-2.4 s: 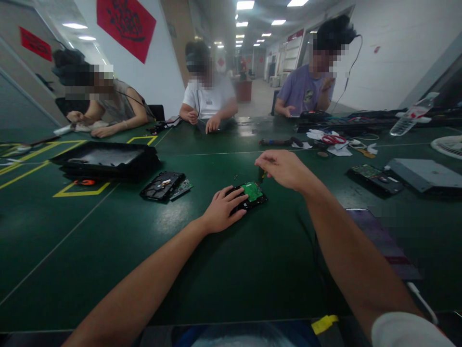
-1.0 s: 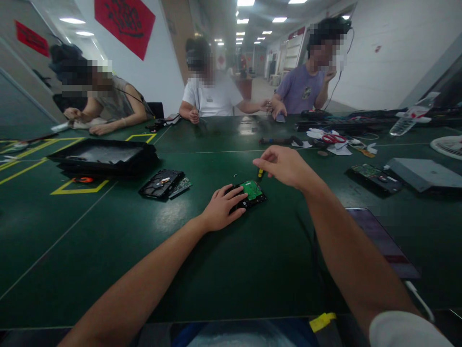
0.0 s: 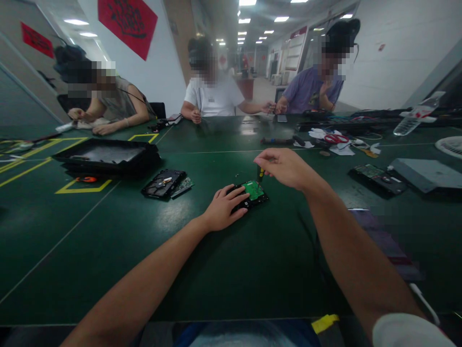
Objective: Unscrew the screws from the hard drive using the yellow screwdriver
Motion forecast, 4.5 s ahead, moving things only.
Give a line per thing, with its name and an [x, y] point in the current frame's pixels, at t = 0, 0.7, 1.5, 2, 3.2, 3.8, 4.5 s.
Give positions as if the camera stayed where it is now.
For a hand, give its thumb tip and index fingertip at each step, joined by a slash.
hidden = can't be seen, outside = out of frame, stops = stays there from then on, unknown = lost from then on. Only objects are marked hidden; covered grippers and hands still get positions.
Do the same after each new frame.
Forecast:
right hand: [256, 160]/[254, 164] [253, 162]/[252, 168] [258, 162]/[259, 163] [257, 158]/[257, 165] [259, 160]/[260, 163] [260, 162]/[258, 162] [257, 162]/[264, 163]

